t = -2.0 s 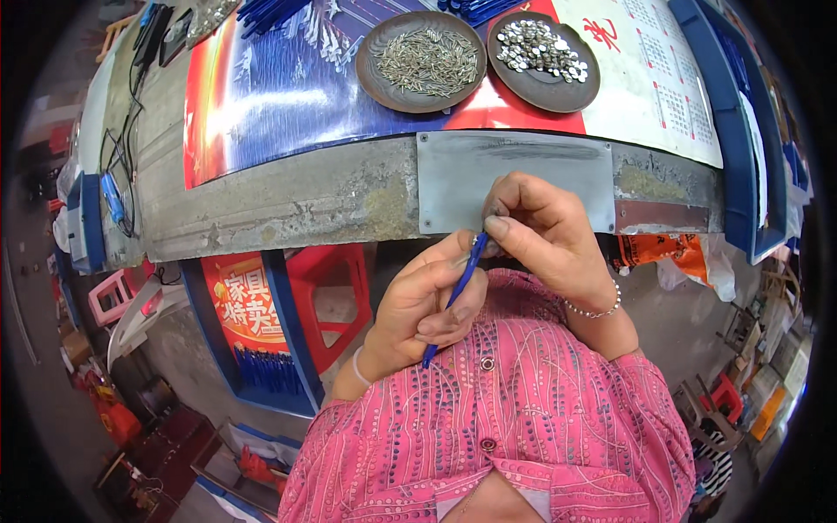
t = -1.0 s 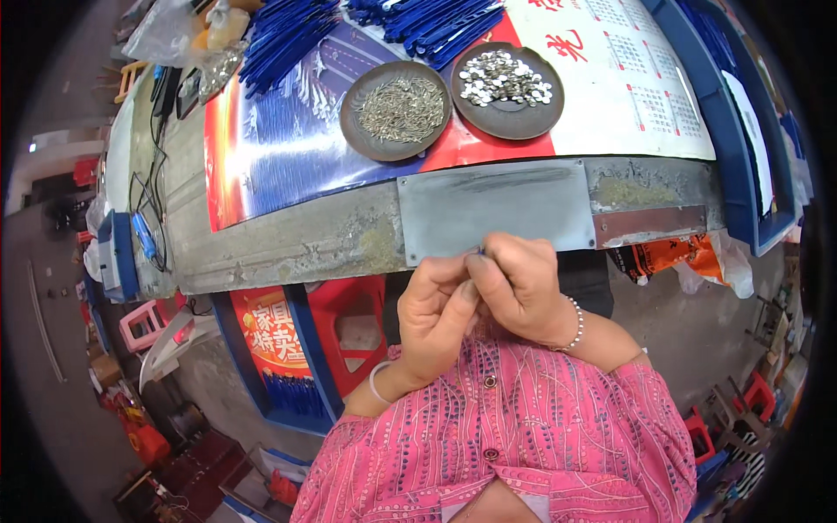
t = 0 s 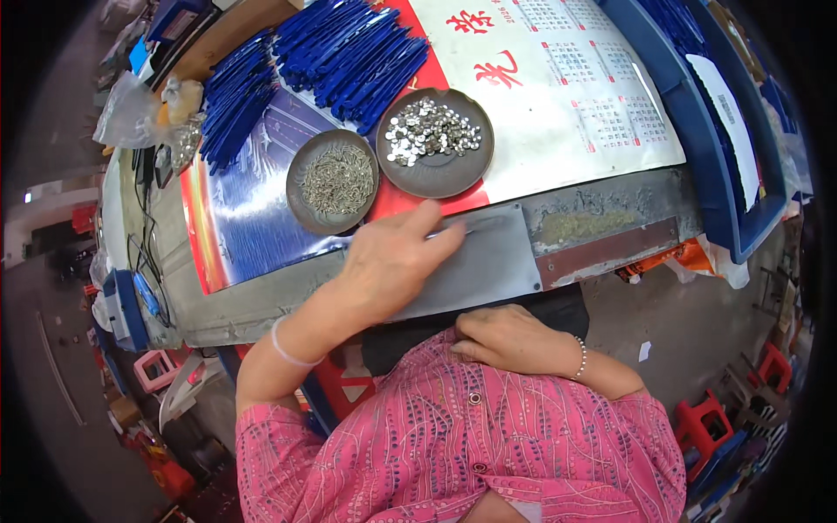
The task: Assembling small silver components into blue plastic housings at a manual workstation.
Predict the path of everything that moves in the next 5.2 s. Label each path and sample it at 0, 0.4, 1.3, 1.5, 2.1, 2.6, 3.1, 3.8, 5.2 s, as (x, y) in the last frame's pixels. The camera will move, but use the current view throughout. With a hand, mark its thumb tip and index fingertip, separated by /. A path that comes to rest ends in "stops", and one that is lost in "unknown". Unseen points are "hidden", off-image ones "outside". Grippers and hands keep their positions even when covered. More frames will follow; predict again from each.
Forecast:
blue plastic stick housing: (445, 238) (456, 232) (406, 315) (394, 335) (407, 326) (407, 325) (403, 318) (269, 406) hidden
left hand: (436, 248)/(457, 232) (471, 244)/(480, 230) (409, 344)/(399, 324) (397, 352)/(381, 341) (409, 343)/(395, 322) (409, 342)/(396, 333) (400, 339)/(388, 315) (271, 402)/(267, 399) (253, 122)/(239, 113)
right hand: (459, 353)/(475, 336) (471, 368)/(478, 351) (405, 333)/(415, 321) (392, 337)/(399, 330) (403, 329)/(411, 325) (408, 325)/(406, 317) (397, 323)/(408, 315) (364, 160)/(355, 146) (438, 280)/(435, 271)

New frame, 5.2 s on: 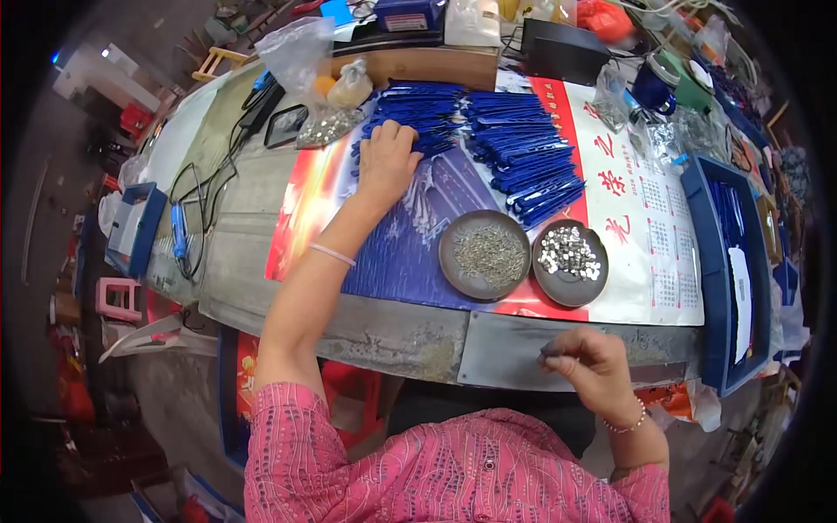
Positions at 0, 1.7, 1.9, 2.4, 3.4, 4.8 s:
blue plastic stick housing: hidden (458, 382) (455, 383) (453, 384) (512, 353) (516, 368)
left hand: (421, 155)/(416, 139) (468, 392)/(491, 374) (470, 395)/(489, 376) (463, 397)/(485, 377) (482, 363)/(510, 342) (517, 368)/(528, 343)
right hand: (550, 362)/(550, 354) (512, 386)/(524, 380) (512, 387)/(522, 381) (505, 394)/(518, 381) (525, 385)/(532, 352) (533, 366)/(546, 358)

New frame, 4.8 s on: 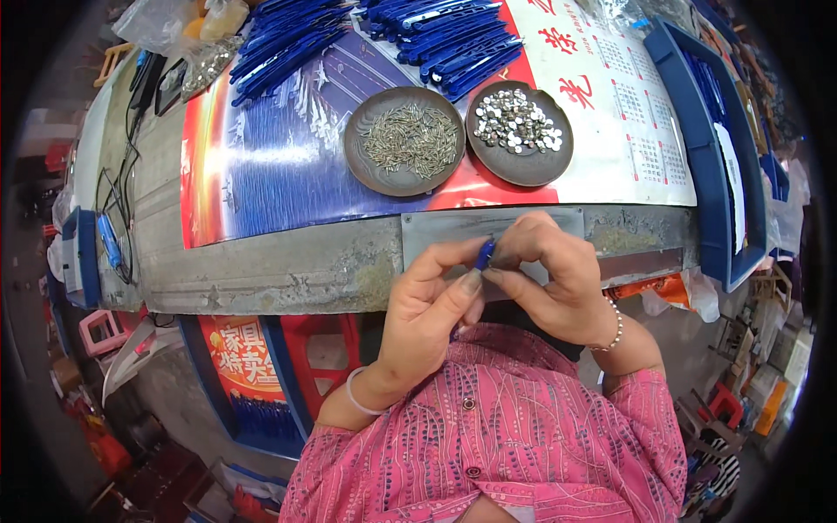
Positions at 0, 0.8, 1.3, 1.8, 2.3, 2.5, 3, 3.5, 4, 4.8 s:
blue plastic stick housing: (471, 281) (487, 280) (500, 276) (516, 281) (499, 286) (502, 308) (496, 243) (421, 229) (459, 232) (511, 302)
left hand: (471, 282)/(481, 246) (482, 304)/(477, 276) (488, 303)/(492, 272) (497, 307)/(507, 273) (492, 298)/(495, 275) (493, 330)/(490, 304) (522, 248)/(538, 233) (443, 243)/(468, 224) (489, 249)/(509, 229) (495, 327)/(491, 297)
right hand: (494, 274)/(506, 263) (488, 286)/(499, 267) (478, 288)/(501, 277) (482, 307)/(502, 288) (516, 255)/(580, 181) (505, 318)/(569, 234) (621, 260)/(647, 231) (614, 247)/(621, 241) (588, 280)/(594, 271) (497, 312)/(516, 296)

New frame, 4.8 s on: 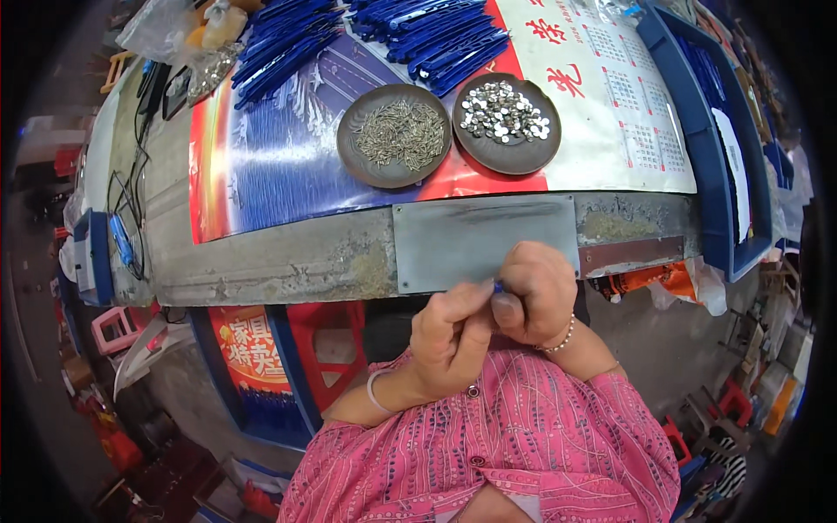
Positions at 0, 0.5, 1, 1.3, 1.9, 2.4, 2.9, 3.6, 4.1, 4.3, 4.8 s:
blue plastic stick housing: (497, 288) (482, 282) (478, 276) (476, 280) (468, 276) (470, 274) (426, 290) (250, 396) hidden hidden hidden
left hand: (484, 313)/(477, 282) (471, 305)/(468, 289) (469, 296)/(464, 269) (469, 293)/(463, 275) (463, 296)/(456, 281) (463, 294)/(455, 278) (427, 307)/(415, 278) (251, 399)/(249, 396) (205, 385)/(201, 378) (217, 299)/(211, 283) (299, 61)/(290, 54)
right hand: (481, 297)/(501, 281) (477, 290)/(489, 278) (481, 283)/(489, 266) (478, 275)/(483, 265) (475, 282)/(483, 272) (472, 272)/(481, 269) (460, 225)/(458, 252) (426, 110)/(427, 102) (422, 115)/(409, 99) (410, 125)/(400, 113) (513, 249)/(521, 240)

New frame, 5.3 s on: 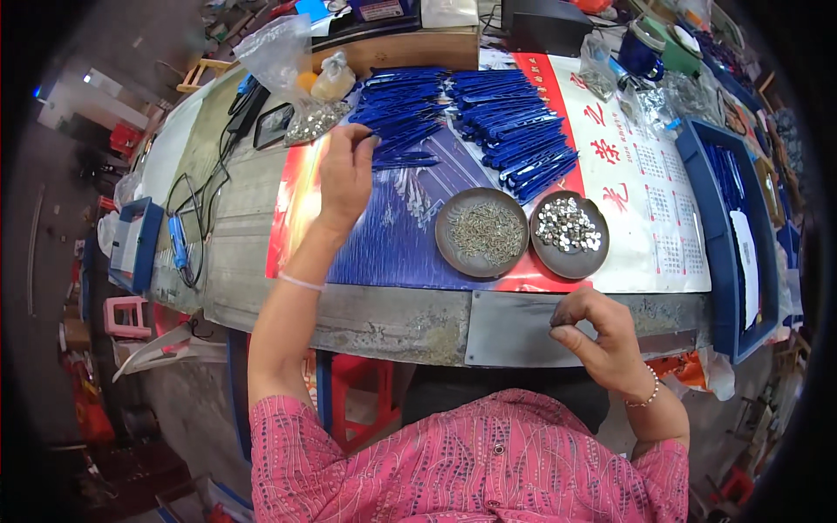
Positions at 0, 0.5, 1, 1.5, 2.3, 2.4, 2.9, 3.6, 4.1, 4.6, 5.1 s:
blue plastic stick housing: (370, 139) (456, 345) (457, 346) (461, 351) (516, 326) (517, 325) (531, 328) (527, 341) (539, 346) (540, 350) (519, 340)
thin metal pin: hidden hidden hidden hidden (550, 304) (550, 304) (550, 304) (550, 304) (550, 304) (547, 318) (543, 334)
left hand: (373, 140)/(371, 136) (475, 354)/(483, 344) (480, 372)/(493, 354) (483, 368)/(492, 358) (513, 337)/(517, 325) (514, 336)/(517, 322) (524, 343)/(531, 319) (520, 357)/(522, 336) (526, 363)/(536, 342) (522, 367)/(525, 350) (511, 360)/(508, 342)
right hand: (558, 333)/(566, 324) (526, 326)/(528, 325) (516, 351)/(527, 345) (531, 382)/(523, 358) (574, 281)/(575, 258) (577, 283)/(579, 265) (537, 340)/(543, 332) (528, 349)/(537, 334) (518, 351)/(541, 349) (558, 315)/(591, 293) (560, 308)/(562, 303)

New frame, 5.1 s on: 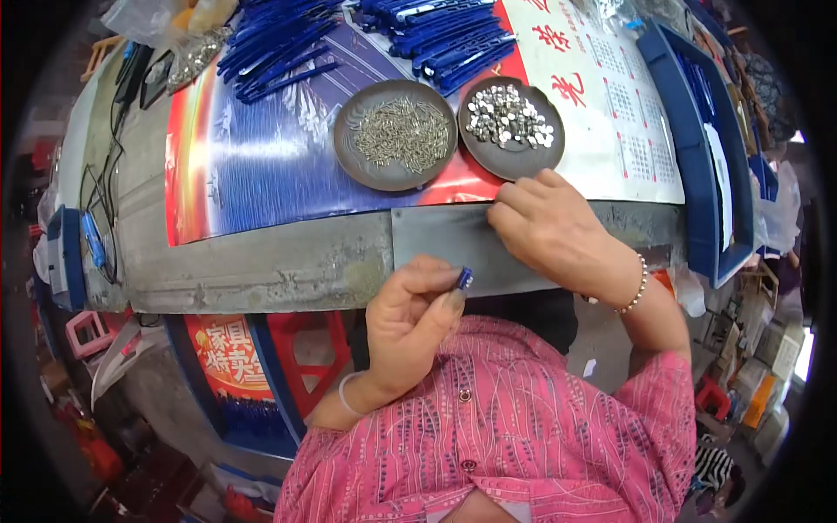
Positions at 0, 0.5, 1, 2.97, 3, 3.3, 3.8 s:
blue plastic stick housing: (463, 280) (471, 299) (480, 309) (487, 272) (486, 270) (488, 222) (417, 227)
thin metal pin: (493, 272) (489, 296) (498, 299) hidden hidden hidden hidden
left hand: (455, 306)/(449, 285) (462, 313)/(459, 293) (470, 323)/(472, 304) (472, 282)/(486, 262) (476, 275)/(490, 255) (526, 232)/(536, 219) (445, 244)/(471, 228)
right hand: (511, 231)/(514, 225) (507, 302)/(516, 292) (513, 302)/(507, 269) (560, 280)/(564, 294) (561, 289)/(567, 300) (518, 353)/(539, 343) (551, 344)/(566, 334)

